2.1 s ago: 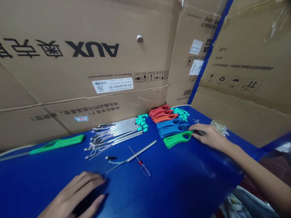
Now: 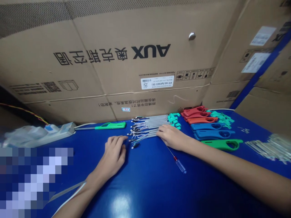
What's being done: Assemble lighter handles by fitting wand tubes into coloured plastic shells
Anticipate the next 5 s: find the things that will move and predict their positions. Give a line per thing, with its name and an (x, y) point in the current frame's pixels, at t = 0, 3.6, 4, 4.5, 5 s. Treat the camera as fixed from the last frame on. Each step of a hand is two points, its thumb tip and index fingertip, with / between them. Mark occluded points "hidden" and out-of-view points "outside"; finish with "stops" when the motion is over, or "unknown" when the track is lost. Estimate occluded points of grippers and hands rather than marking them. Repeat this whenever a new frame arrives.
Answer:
metal wand tube with wires: (149, 136) (162, 132) stops
green lighter shell body: (112, 125) (214, 135) (222, 112) (194, 133) (172, 170)
small teal collar cap: hidden (135, 145) (180, 117) hidden hidden
silver metal sleeve tube: (85, 128) (150, 127) (170, 86) (148, 109) (124, 147)
left hand: (123, 145)/(128, 139) (140, 146)/(141, 143) (187, 122)/(185, 118) (149, 140)/(150, 140) (151, 152)/(154, 155)
right hand: (161, 135)/(159, 138) (218, 142)/(204, 133) (223, 118)/(210, 116) (200, 141)/(187, 134) (176, 184)/(163, 161)

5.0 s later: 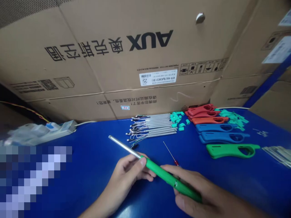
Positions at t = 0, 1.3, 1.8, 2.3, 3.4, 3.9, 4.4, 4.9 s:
green lighter shell body: (172, 180) (178, 187) (185, 190) (183, 202) (191, 205) (187, 205) stops
green lighter shell cover half: hidden (172, 195) (165, 199) (156, 195) (175, 165) (171, 172) (169, 169) (169, 169)
teal plastic trigger: hidden hidden (175, 186) (176, 196) stops
clear plastic gas tank: hidden hidden (188, 206) outside stops
silver metal sleeve tube: (124, 147) (143, 153) (140, 161) (149, 171) (133, 183) (133, 178) (135, 176) (133, 180)
left hand: (148, 158)/(151, 160) (155, 170)/(158, 170) (146, 165)/(149, 169) (143, 154)/(146, 156) (154, 189)/(159, 188) (150, 188)/(156, 187) (152, 187)/(155, 184) (155, 190)/(161, 182)
right hand: (176, 199)/(162, 167) (172, 176)/(167, 186) (175, 173)/(184, 195) (181, 181)/(175, 190) (187, 174)/(178, 173) (182, 192)/(181, 192) (174, 212)/(167, 195) (174, 211)/(168, 193)

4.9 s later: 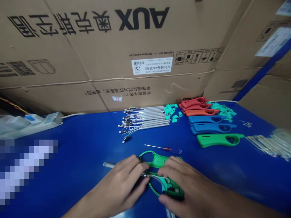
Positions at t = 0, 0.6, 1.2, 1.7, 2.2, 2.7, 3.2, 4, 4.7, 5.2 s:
green lighter shell body: (175, 190) (174, 190) (170, 188) (162, 187) (169, 182) (170, 184) stops
teal plastic trigger: (165, 184) (170, 185) (165, 185) (164, 185) (162, 184) (155, 181) (149, 176) (153, 173) hidden hidden
clear plastic gas tank: (170, 213) (170, 213) (170, 213) (170, 213) (170, 213) (170, 213) (170, 213) (170, 213) (170, 213) (179, 210)
silver metal sleeve tube: (123, 170) (123, 176) (122, 176) (121, 178) (116, 173) (103, 175) (98, 175) (100, 173) (120, 178) hidden
black inner wand with igniter wires: (154, 175) (158, 183) (154, 182) (151, 182) (152, 176) (145, 179) (137, 177) (136, 177) (143, 178) (147, 167)
left hand: (146, 179)/(151, 171) (154, 190)/(157, 177) (153, 193)/(149, 182) (151, 189)/(143, 182) (141, 178)/(143, 171) (150, 182)/(151, 183) (151, 182)/(154, 176) (150, 180)/(151, 174) (130, 182)/(126, 184) (133, 174)/(135, 172)
right hand: (162, 196)/(158, 181) (169, 188)/(161, 182) (167, 186)/(161, 189) (162, 183)/(155, 188) (173, 186)/(153, 166) (167, 191)/(151, 171) (162, 184)/(153, 178) (165, 178)/(158, 181) (237, 101)/(236, 107) (174, 161)/(170, 154)

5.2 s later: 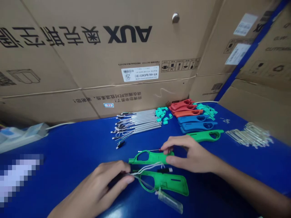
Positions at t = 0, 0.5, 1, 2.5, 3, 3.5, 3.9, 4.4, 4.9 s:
clear plastic gas tank: (170, 202) (152, 186) (164, 179) (160, 185) (166, 178) (168, 162) (176, 151) (180, 141) (177, 145)
silver metal sleeve tube: hidden hidden hidden (97, 180) (91, 175) (87, 173) (75, 176) (132, 144) (138, 141)
black inner wand with igniter wires: (142, 170) (135, 158) (130, 165) hidden (139, 181) (137, 167) (130, 152) (142, 119) (156, 107)
left hand: (128, 179)/(131, 176) (124, 165)/(128, 159) (124, 172)/(125, 169) (141, 188)/(141, 203) (133, 180)/(133, 190) (123, 182)/(140, 169) (121, 159)/(130, 151) (129, 107)/(117, 99) (132, 88)/(116, 76)
right hand: (166, 160)/(162, 154) (154, 204)/(148, 171) (157, 186)/(158, 180) (153, 193)/(150, 193) (157, 182)/(161, 190) (160, 168)/(159, 168) (168, 156)/(167, 154) (171, 142)/(171, 142) (168, 149)/(168, 149)

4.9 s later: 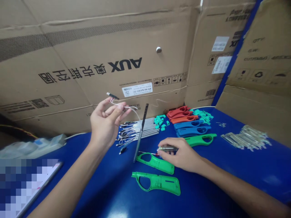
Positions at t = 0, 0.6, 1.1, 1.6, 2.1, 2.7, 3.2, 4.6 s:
clear plastic gas tank: (168, 148) (165, 147) (165, 145) (168, 142) stops
black inner wand with igniter wires: (145, 117) (142, 121) (129, 135) (129, 148) (130, 149) (130, 170) (124, 186) (135, 199)
left hand: (125, 106)/(114, 99) (126, 109)/(116, 103) (109, 121)/(102, 115) (109, 125)/(103, 119) (103, 143)/(100, 133) (104, 167)/(106, 171) (108, 158)/(107, 162) (133, 183)/(138, 177)
right hand: (159, 151)/(159, 152) (157, 148)/(159, 150) (163, 146)/(161, 147) (134, 162)/(129, 160) (140, 168)/(133, 164) (142, 180)/(140, 173) (145, 186)/(141, 178) (144, 175)/(138, 178)

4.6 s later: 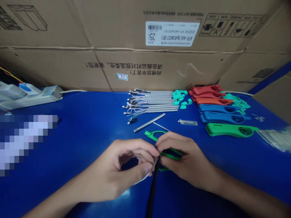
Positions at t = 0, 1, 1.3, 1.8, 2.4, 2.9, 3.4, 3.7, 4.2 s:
black inner wand with igniter wires: (154, 185) (166, 185) (167, 185) (179, 180) (179, 177) (178, 176) (163, 137) (143, 126) (151, 121)
left hand: (154, 166)/(160, 160) (150, 164)/(148, 170) (157, 182)/(152, 185) (154, 166)/(146, 182) (148, 158)/(144, 175) (148, 158)/(144, 175) (146, 146)/(146, 164) (139, 131)/(149, 142) (146, 159)/(146, 146)
right hand: (163, 155)/(157, 159) (161, 154)/(156, 156) (161, 154)/(156, 155) (161, 153)/(155, 155) (160, 157)/(155, 158) (160, 157)/(154, 160) (157, 152)/(159, 153) (160, 144)/(161, 145) (171, 124)/(172, 135)

